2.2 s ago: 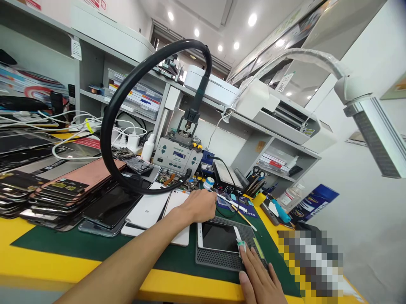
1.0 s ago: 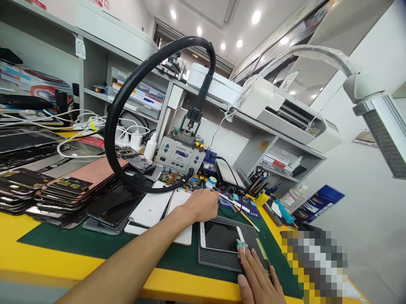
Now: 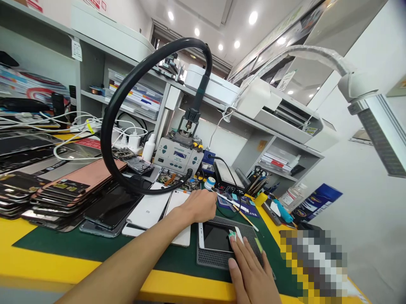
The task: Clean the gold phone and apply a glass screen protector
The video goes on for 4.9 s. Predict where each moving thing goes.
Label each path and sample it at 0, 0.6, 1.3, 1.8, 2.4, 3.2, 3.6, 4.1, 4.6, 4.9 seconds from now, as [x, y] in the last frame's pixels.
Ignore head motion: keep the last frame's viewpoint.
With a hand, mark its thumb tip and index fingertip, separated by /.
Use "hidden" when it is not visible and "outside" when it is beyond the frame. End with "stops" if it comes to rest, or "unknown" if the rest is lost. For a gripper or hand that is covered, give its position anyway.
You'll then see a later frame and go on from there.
small green and white wipe: [232, 236] [229, 227] [228, 235] [226, 224] [223, 222] [221, 226] [217, 220] [220, 240] [212, 219] [212, 230]
right hand: [227, 261]/[227, 239] [227, 248]/[225, 230] [221, 260]/[222, 239] [223, 243]/[222, 226] [217, 239]/[218, 223] [215, 247]/[216, 228] [211, 238]/[213, 221] [210, 266]/[211, 243] [206, 237]/[207, 221] [203, 252]/[206, 233]

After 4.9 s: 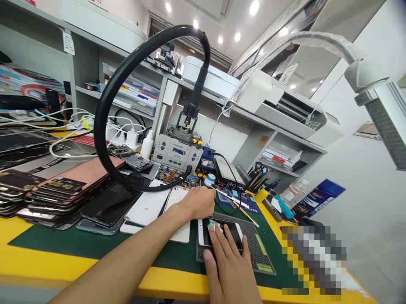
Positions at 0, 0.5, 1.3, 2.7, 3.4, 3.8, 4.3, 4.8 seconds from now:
small green and white wipe: [212, 226] [210, 232] [206, 218] [204, 216] [204, 233] [200, 217] [201, 222] [212, 238]
right hand: [203, 249]/[206, 229] [200, 258]/[202, 236] [197, 236]/[200, 218] [196, 235]/[199, 217] [189, 265]/[194, 239] [194, 234]/[195, 218] [189, 251]/[195, 228] [201, 267]/[201, 243]

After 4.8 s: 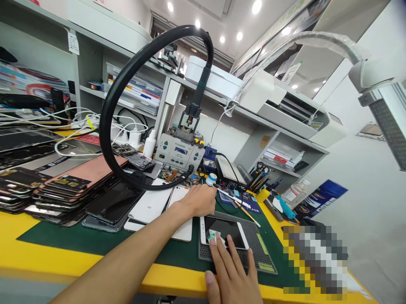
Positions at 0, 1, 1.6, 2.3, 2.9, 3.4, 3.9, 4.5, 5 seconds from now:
small green and white wipe: [214, 237] [238, 222] [201, 212] [244, 236] [256, 230] [242, 204] [218, 213] [235, 218] [231, 218]
left hand: [216, 203]/[212, 198] [216, 202]/[212, 198] [214, 198]/[211, 192] [216, 202]/[211, 199] [210, 247]/[210, 214] [208, 248]/[214, 219] [204, 245]/[201, 230] [210, 244]/[206, 226] [208, 245]/[202, 230]
right hand: [203, 265]/[203, 241] [237, 242]/[234, 225] [196, 229]/[198, 213] [242, 259]/[237, 239] [266, 236]/[253, 224] [244, 193]/[244, 210] [222, 213]/[219, 223] [234, 216]/[234, 224] [232, 216]/[235, 228]

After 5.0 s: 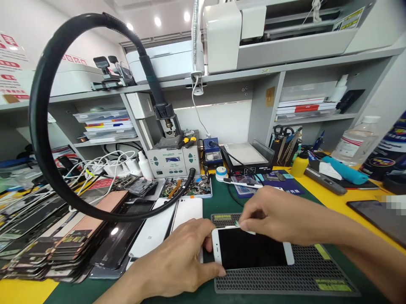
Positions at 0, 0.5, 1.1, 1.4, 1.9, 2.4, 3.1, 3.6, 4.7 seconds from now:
gold phone with white front: [252, 249] [251, 255] [249, 231] [245, 228] [244, 228] [245, 227] [243, 229] [244, 224] [239, 228]
small green and white wipe: [244, 227] [248, 239] [230, 226] [222, 221] [231, 215] [247, 216] [229, 216] [212, 213] [237, 206]
left hand: [222, 272]/[212, 251] [217, 258]/[226, 263] [221, 235]/[233, 237] [219, 231]/[223, 241] [218, 228]/[206, 242] [218, 227]/[210, 243] [216, 225]/[211, 242] [215, 223]/[213, 237] [216, 225]/[214, 236]
right hand: [245, 224]/[254, 239] [256, 239]/[264, 254] unknown

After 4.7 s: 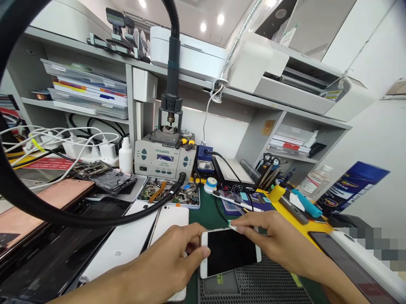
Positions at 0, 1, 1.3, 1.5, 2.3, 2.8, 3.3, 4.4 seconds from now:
gold phone with white front: [230, 250] [223, 255] [224, 255] [224, 257] [223, 253] stops
small green and white wipe: [232, 225] [214, 256] [236, 244] [215, 240] [219, 239] [221, 239] [229, 231] [226, 243]
left hand: [210, 245]/[204, 258] [209, 296]/[214, 245] [208, 297]/[215, 243] [208, 296]/[212, 240] [201, 282]/[207, 242] [205, 280]/[203, 233] [200, 283]/[203, 229] [199, 282]/[204, 230]
right hand: [235, 228]/[226, 230] [222, 256]/[225, 266] [235, 234]/[237, 243] [224, 245]/[225, 256] [207, 241]/[207, 249] [223, 230]/[223, 238] [234, 228]/[236, 234] [227, 233]/[228, 241]

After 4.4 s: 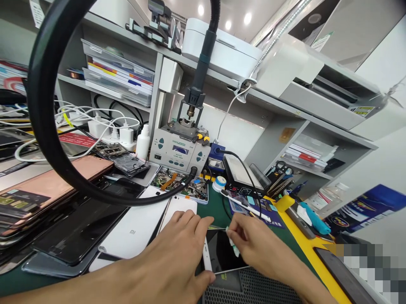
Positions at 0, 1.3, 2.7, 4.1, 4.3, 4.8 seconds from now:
small green and white wipe: [232, 241] [215, 256] [227, 243] [210, 258] [228, 252] [229, 251]
left hand: [206, 273]/[212, 225] [206, 271]/[213, 224] [206, 270]/[214, 242] [206, 270]/[210, 251] [206, 273]/[212, 247] [206, 273]/[212, 251]
right hand: [234, 232]/[235, 240] [227, 260]/[227, 267] [235, 245]/[237, 255] [219, 267]/[221, 278] [237, 257]/[239, 268] [238, 253]/[241, 265]

